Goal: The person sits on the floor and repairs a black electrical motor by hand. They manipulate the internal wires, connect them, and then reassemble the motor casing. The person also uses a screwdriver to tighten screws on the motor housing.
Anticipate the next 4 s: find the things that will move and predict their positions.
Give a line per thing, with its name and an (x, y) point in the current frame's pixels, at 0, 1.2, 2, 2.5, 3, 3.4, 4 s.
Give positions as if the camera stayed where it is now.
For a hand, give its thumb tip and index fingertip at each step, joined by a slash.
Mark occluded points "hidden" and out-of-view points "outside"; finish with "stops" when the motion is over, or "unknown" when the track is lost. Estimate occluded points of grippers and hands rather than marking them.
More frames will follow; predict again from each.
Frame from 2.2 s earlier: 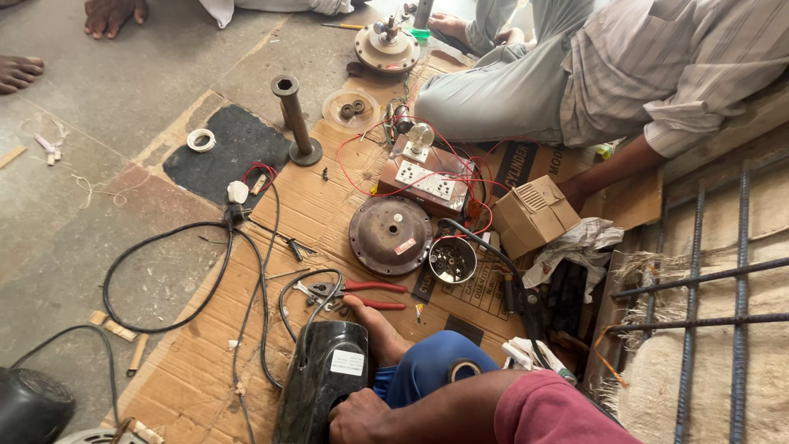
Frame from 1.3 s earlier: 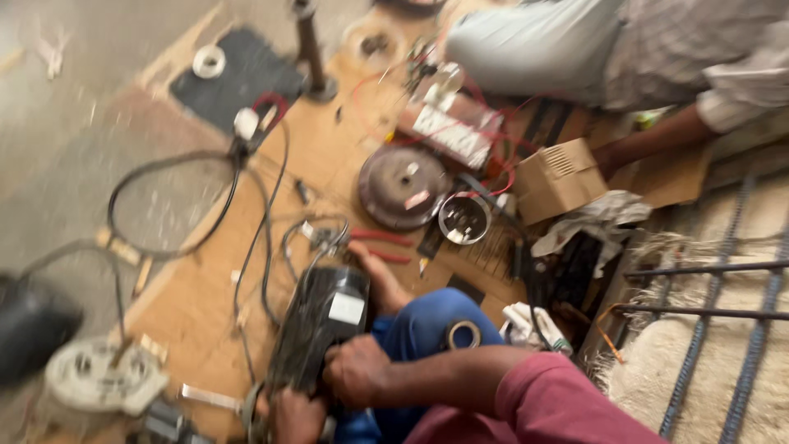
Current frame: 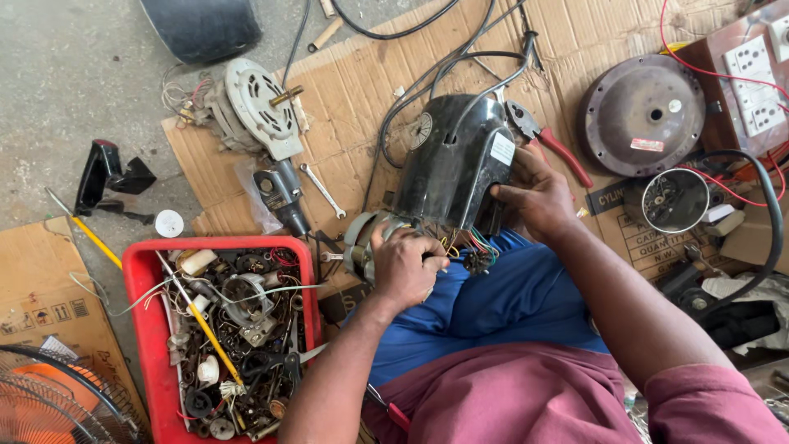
right hand: (495, 194)/(499, 144) (515, 318)/(505, 295) (451, 234)/(448, 237) (459, 252)/(461, 245) (444, 243)/(446, 239) (438, 246)/(443, 243) (449, 245)/(451, 245)

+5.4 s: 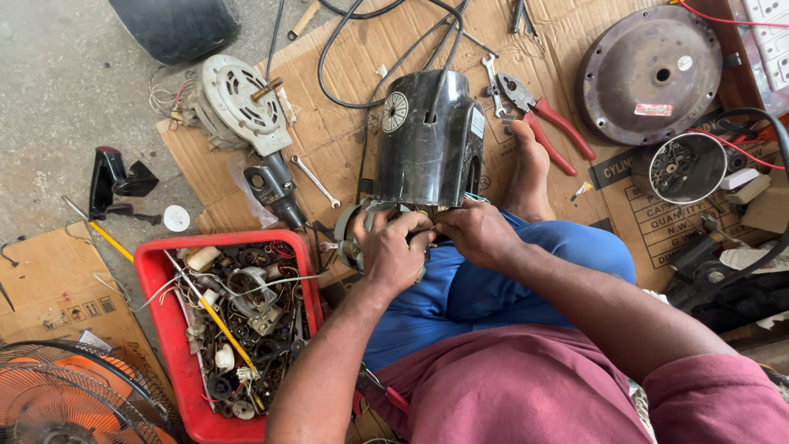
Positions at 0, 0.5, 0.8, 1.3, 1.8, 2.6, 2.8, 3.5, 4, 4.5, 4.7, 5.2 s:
roll of black electrical tape: (610, 292) (610, 292) (610, 292) (599, 282) (544, 275) (437, 235) (437, 236) (443, 229) (447, 226) (461, 227) (457, 233) (455, 236)
left hand: (433, 232)/(430, 229) (424, 229)/(424, 229) (427, 231)/(425, 231) (419, 234)/(411, 226) (416, 233)/(418, 219) (403, 237)/(417, 214) (401, 236)/(418, 218) (411, 233)/(418, 218) (414, 231)/(406, 216) (415, 228)/(405, 215) (419, 226)/(406, 214) (428, 227)/(427, 220)
right hand: (442, 231)/(437, 224) (436, 232)/(427, 226) (439, 234)/(432, 228) (578, 279)/(575, 262) (554, 307)/(550, 288) (445, 240)/(437, 241) (444, 241)/(437, 238) (441, 242)/(439, 231) (427, 223)/(457, 224) (450, 232)/(460, 227) (455, 241)/(452, 234) (450, 236)/(446, 225)

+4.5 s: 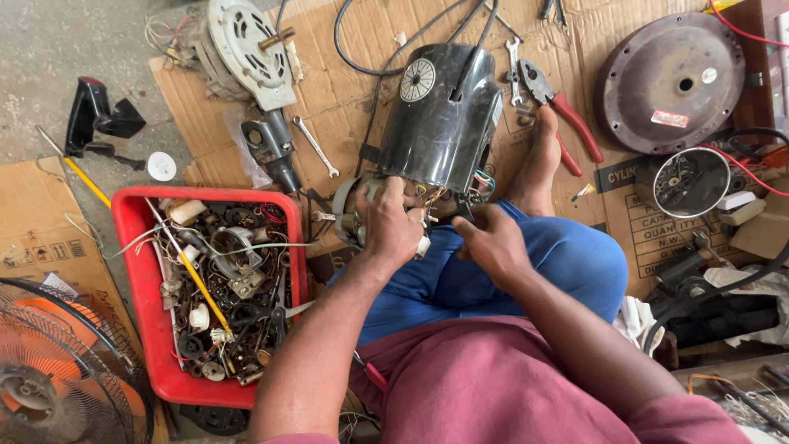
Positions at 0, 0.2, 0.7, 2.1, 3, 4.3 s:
roll of black electrical tape: (466, 215) (461, 220) (459, 224) (452, 212) (451, 209) (422, 205)
left hand: (419, 210)/(412, 194) (424, 208)/(413, 193) (433, 210)/(433, 203) (432, 208)/(432, 210) (441, 227)/(439, 217) (414, 220)/(412, 218)
right hand: (454, 218)/(464, 214) (459, 228)/(455, 221) (453, 222)/(450, 211) (454, 234)/(447, 212) (470, 204)/(466, 191) (436, 194)/(433, 188)

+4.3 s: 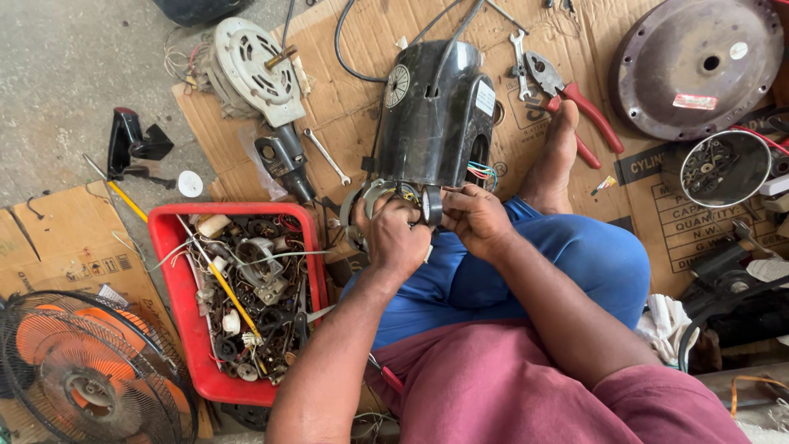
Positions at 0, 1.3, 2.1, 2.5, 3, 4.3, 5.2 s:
roll of black electrical tape: (432, 205) (449, 207) (450, 206) (461, 218) (442, 201) (441, 210) (444, 209)
left hand: (423, 222)/(421, 220) (435, 205)/(424, 211) (429, 208)/(431, 198) (430, 211)/(432, 206) (429, 216)/(427, 212) (423, 197)/(420, 210) (410, 194)/(416, 203)
right hand: (444, 194)/(441, 187) (446, 211)/(442, 195) (448, 228)/(458, 217) (455, 230)/(450, 224) (468, 208)/(465, 193) (446, 198)/(438, 182) (447, 205)/(446, 194)

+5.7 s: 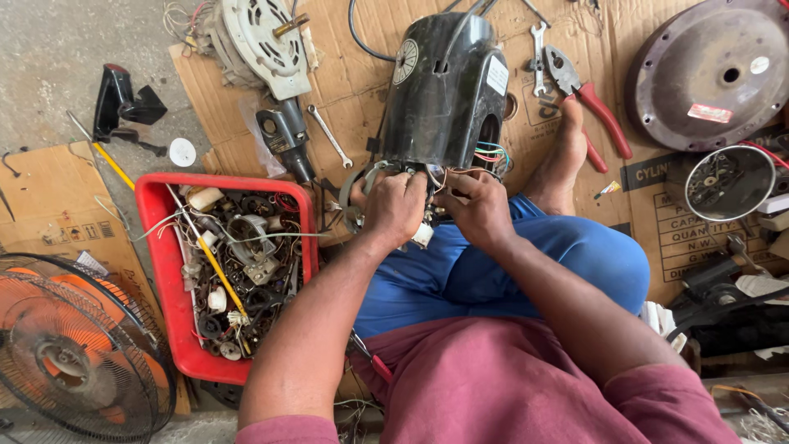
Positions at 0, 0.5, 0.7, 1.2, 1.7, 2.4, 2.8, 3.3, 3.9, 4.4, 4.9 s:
roll of black electrical tape: (454, 194) (461, 207) (460, 205) (434, 180) (457, 194) (461, 188) (462, 191) (440, 176) (458, 186) (452, 193) (450, 192)
left hand: (421, 178)/(424, 194) (437, 200)/(431, 196) (434, 201)/(435, 194) (435, 199)/(429, 197) (430, 177)/(437, 200) (445, 194)/(431, 193) (438, 191)/(438, 180) (446, 199)/(434, 190) (421, 175)/(427, 191) (414, 170)/(429, 192) (422, 175)/(431, 190)
right hand: (438, 202)/(440, 179) (454, 227)/(456, 214) (457, 222)/(448, 210) (422, 178)/(427, 174) (458, 194)/(452, 172) (455, 202)/(451, 180) (458, 212)/(467, 208) (457, 193)/(436, 172) (463, 182)/(455, 180) (456, 174)/(450, 171) (446, 172)/(449, 169)

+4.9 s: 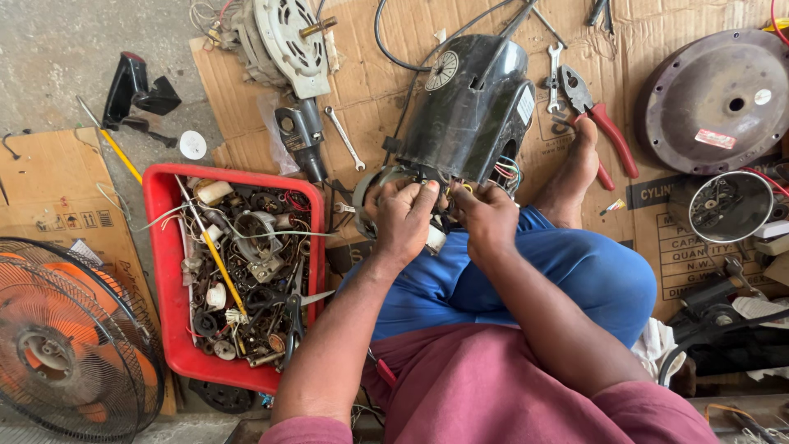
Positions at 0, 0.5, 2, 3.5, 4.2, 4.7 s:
roll of black electrical tape: (459, 205) hidden (468, 199) hidden (459, 196) (469, 191)
left hand: (436, 186)/(442, 201) (440, 190)/(443, 200) (447, 204)/(445, 195) (453, 190)/(445, 197) (437, 178)/(434, 195) (453, 176)/(441, 180)
right hand: (456, 185)/(459, 183) (450, 191)/(449, 184) (473, 217)/(476, 214) (469, 203)/(462, 195) (462, 203)/(463, 182) (476, 210)/(476, 202)

